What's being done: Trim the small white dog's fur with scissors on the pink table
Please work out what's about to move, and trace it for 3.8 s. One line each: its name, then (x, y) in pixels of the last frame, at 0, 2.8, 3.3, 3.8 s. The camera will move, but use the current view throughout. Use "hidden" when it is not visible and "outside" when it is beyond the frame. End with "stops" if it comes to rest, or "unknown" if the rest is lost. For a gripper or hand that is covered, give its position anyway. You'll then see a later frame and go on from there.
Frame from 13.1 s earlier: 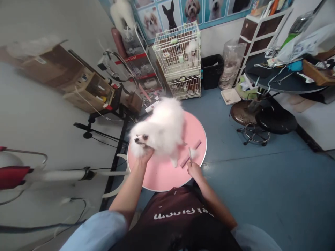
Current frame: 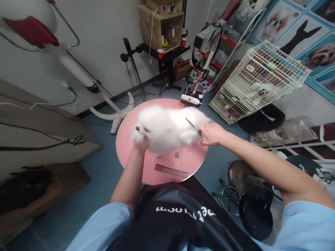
metal grooming scissors: (195, 128) hidden (171, 157) (152, 167)

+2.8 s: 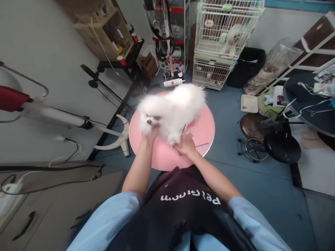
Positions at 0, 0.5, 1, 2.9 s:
small fluffy white dog: (172, 112) (171, 112) hidden (163, 109)
metal grooming scissors: hidden (185, 138) (175, 154) (182, 132)

